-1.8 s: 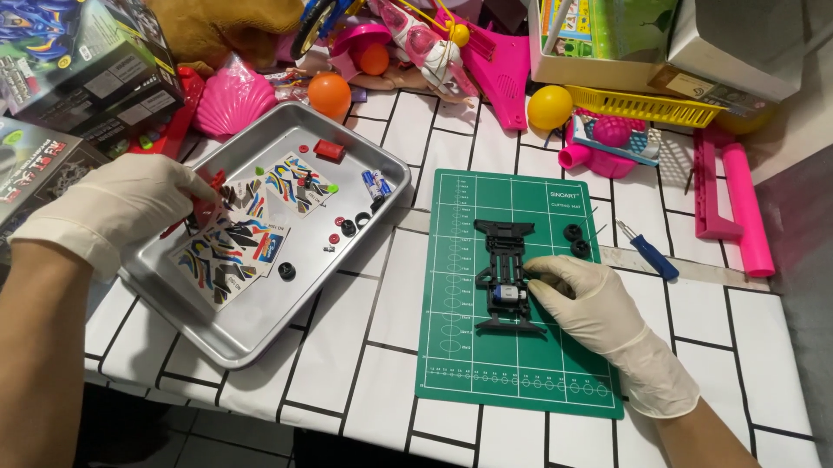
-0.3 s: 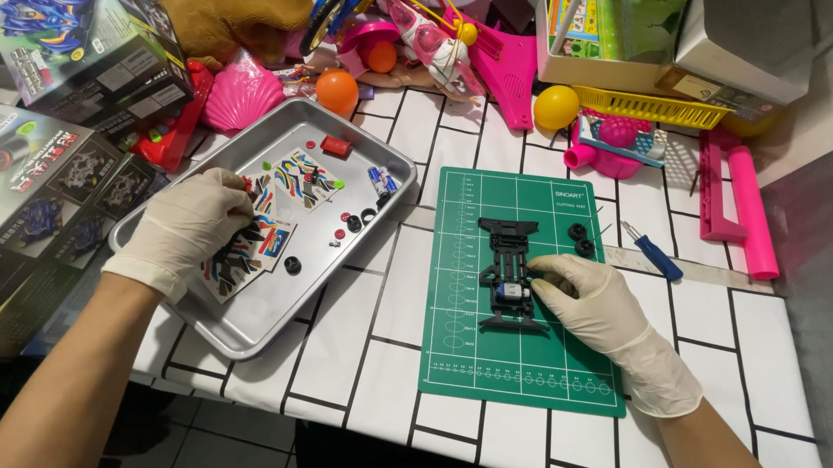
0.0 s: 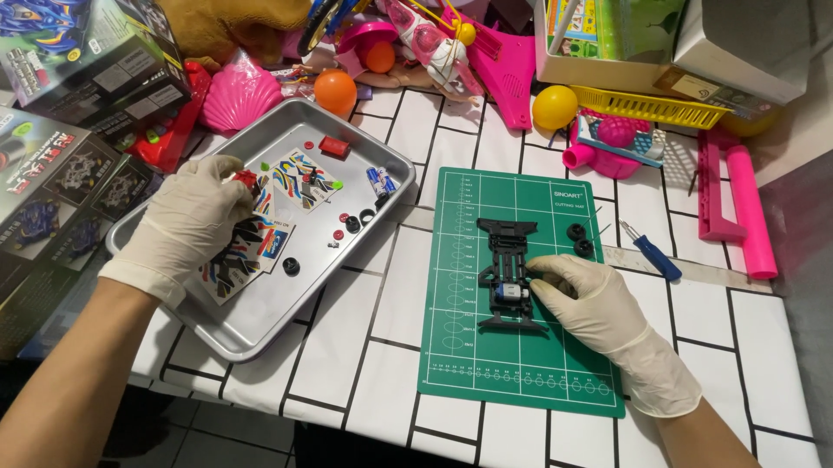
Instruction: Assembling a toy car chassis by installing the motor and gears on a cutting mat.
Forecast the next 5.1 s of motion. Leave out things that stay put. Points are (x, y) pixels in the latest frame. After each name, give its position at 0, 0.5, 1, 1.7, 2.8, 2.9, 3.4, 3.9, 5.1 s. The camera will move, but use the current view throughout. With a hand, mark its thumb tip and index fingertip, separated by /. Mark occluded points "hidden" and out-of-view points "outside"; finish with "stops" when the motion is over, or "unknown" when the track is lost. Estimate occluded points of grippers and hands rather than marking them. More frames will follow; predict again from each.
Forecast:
red toy car body shell: (243, 183) (224, 202) stops
left hand: (247, 210)/(245, 209) (320, 246)/(330, 232) (327, 246)/(331, 236) (309, 231)/(308, 223) (508, 247)/(508, 224) (519, 246)/(519, 220) (510, 237)/(511, 216) (496, 232)/(494, 197) (501, 256)/(501, 216)
right hand: (535, 285)/(526, 270) (534, 282)/(525, 267) (535, 281)/(526, 266) (535, 282)/(524, 267) (534, 265)/(530, 253) (532, 258)/(532, 247) (517, 234)/(519, 226) (518, 237)/(517, 234) (518, 236)/(510, 238)

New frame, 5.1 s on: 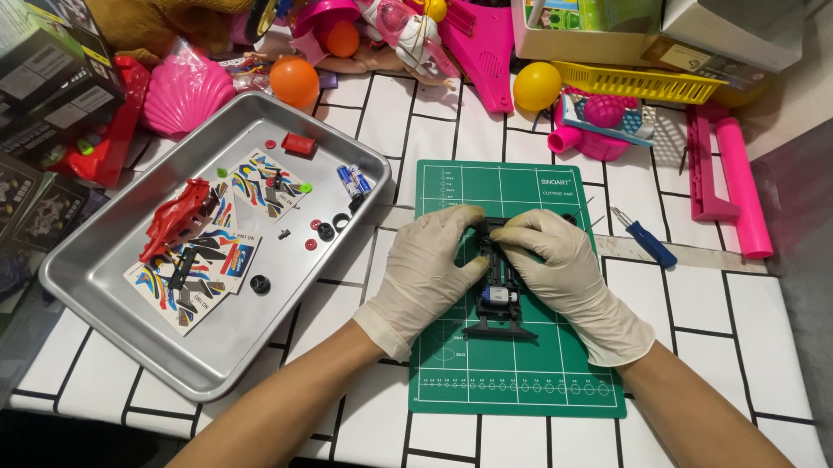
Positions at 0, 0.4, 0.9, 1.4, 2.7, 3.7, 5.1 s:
left hand: (487, 256)/(484, 214) (488, 258)/(486, 220) (490, 256)/(489, 233) (488, 257)/(490, 235) (490, 258)/(490, 237) (307, 208)/(315, 204) (494, 218)/(503, 200)
right hand: (504, 234)/(495, 238) (503, 237)/(498, 241) (507, 239)/(498, 244) (508, 240)/(494, 242) (505, 234)/(497, 228) (512, 229)/(500, 230) (521, 229)/(517, 218)

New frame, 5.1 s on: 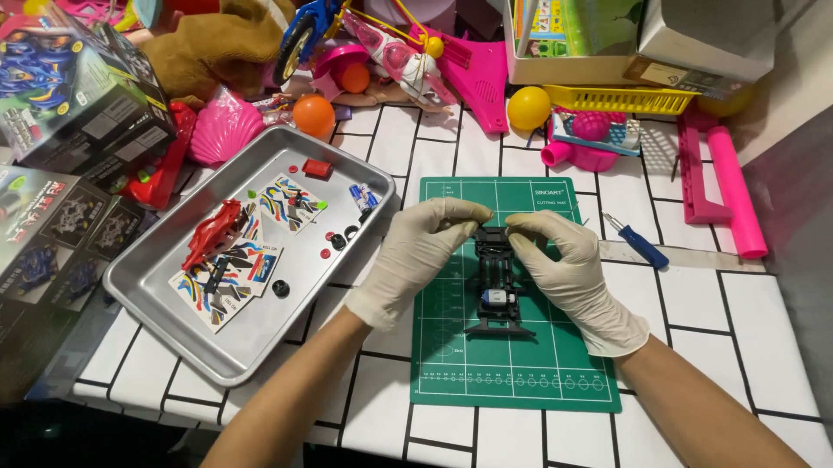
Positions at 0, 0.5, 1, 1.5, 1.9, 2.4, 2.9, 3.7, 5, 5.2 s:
left hand: (480, 222)/(488, 206) (499, 238)/(503, 219) (500, 238)/(501, 218) (485, 253)/(476, 200) (486, 259)/(481, 210) (492, 263)/(485, 209) (496, 261)/(488, 209) (491, 259)/(488, 209) (485, 249)/(482, 217) (486, 250)/(479, 218)
right hand: (510, 234)/(504, 223) (501, 233)/(506, 213) (499, 233)/(504, 206) (506, 230)/(499, 214) (500, 236)/(489, 226) (502, 240)/(490, 230) (505, 239)/(493, 234) (505, 234)/(490, 238) (497, 245)/(488, 245) (498, 245)/(489, 246)

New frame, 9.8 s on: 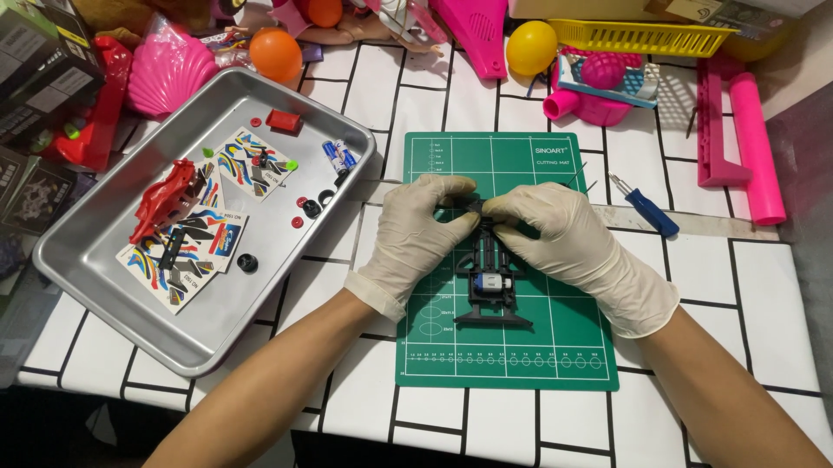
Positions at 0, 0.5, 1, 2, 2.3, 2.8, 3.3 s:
left hand: (482, 216)/(475, 185) (481, 215)/(476, 185) (472, 201)/(472, 173) (273, 193)/(271, 205) (148, 237)/(158, 239) (146, 241)/(161, 245) (252, 228)/(256, 168)
right hand: (496, 222)/(483, 213) (498, 217)/(485, 212) (508, 215)/(496, 216) (551, 256)/(537, 237) (546, 257)/(530, 246) (553, 254)/(540, 240) (557, 251)/(544, 238)

